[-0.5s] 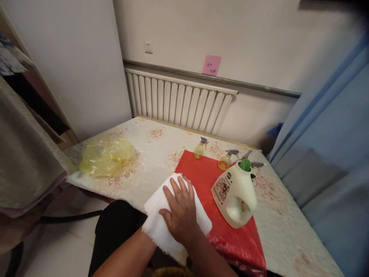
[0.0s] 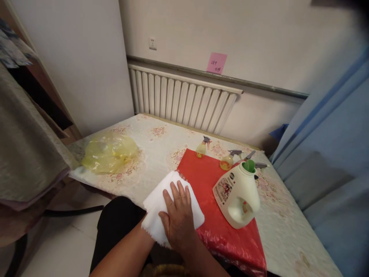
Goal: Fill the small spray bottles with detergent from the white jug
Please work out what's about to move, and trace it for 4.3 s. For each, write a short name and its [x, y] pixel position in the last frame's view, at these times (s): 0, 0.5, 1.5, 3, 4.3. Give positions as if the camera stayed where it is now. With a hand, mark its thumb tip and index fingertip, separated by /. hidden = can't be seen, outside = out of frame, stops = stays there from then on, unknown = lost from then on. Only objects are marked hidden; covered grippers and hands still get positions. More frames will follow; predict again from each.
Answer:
white cloth: [172, 206] [170, 191] [188, 196] [178, 244] [179, 214]
right hand: [161, 213]/[164, 192] [186, 210]/[180, 206] [212, 209]/[207, 207] [202, 244]/[206, 247] [198, 197]/[198, 190]

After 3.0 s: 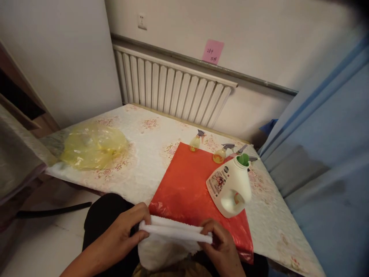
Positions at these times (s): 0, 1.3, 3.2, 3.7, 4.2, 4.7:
white cloth: [172, 237] [172, 207] [187, 206] stops
small yellow spray bottle: [195, 144] [195, 144] hidden [192, 135] [173, 160] [173, 166]
grey spray head with tube: [201, 134] [201, 134] hidden [202, 124] [182, 145] [185, 149]
left hand: [146, 229]/[145, 232] [154, 196]/[157, 187] [171, 176]/[173, 177] [171, 173]/[174, 171] [176, 175]/[172, 156] [176, 178]/[176, 162]
right hand: [199, 239]/[202, 242] [192, 191]/[192, 184] unknown

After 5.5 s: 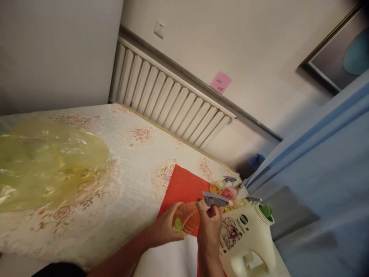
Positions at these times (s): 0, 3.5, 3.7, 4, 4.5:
small yellow spray bottle: [186, 218] [182, 212] stops
grey spray head with tube: [214, 200] [227, 162] [222, 164] [215, 165] [227, 167]
left hand: [182, 238]/[184, 204] [177, 229]/[180, 204] stops
right hand: [200, 201]/[200, 200] [226, 164]/[227, 163] [222, 167]/[223, 165] [214, 171]/[216, 168] [225, 170]/[228, 168]

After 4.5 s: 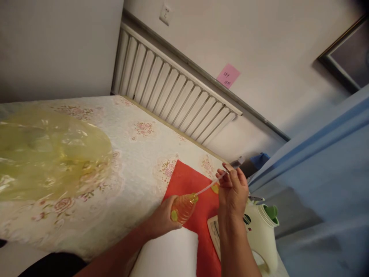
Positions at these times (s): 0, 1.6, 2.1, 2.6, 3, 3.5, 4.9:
grey spray head with tube: [235, 165] [183, 183] stops
left hand: [178, 225]/[181, 199] [179, 225]/[183, 200] [184, 227]/[184, 200] [183, 228]/[182, 196] [185, 226]/[183, 197] [183, 226]/[183, 197] [189, 218]/[176, 201]
right hand: [231, 169]/[234, 167] [196, 208]/[194, 200] [184, 218]/[189, 203] [185, 220]/[191, 204] [185, 222]/[191, 204] [184, 222]/[190, 204] outside

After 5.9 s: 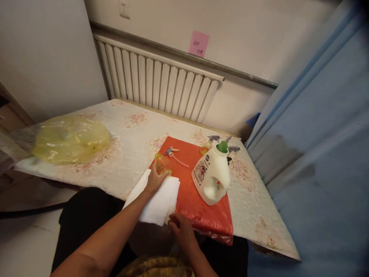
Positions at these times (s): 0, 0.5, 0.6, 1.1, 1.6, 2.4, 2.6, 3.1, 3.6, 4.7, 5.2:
white cloth: [157, 200] [157, 200] [157, 200] [157, 200] [157, 200] [153, 198] [152, 194] stops
small yellow spray bottle: [162, 165] [163, 166] [163, 166] [162, 165] [170, 165] [171, 169] [172, 168] [178, 170] stops
left hand: [168, 171]/[158, 160] [168, 171]/[158, 160] [168, 171]/[158, 160] [167, 170]/[158, 160] [174, 171]/[168, 161] [175, 174]/[169, 164] [177, 173]/[170, 163] [181, 175]/[175, 164] stops
right hand: [170, 222]/[168, 219] [163, 217]/[163, 224] [163, 216]/[163, 224] [169, 215]/[169, 218] [171, 217]/[170, 212] [172, 219]/[166, 208] [185, 211]/[179, 205] [220, 185]/[228, 180] [215, 179]/[217, 184] [226, 178]/[228, 188] [225, 179]/[228, 188]

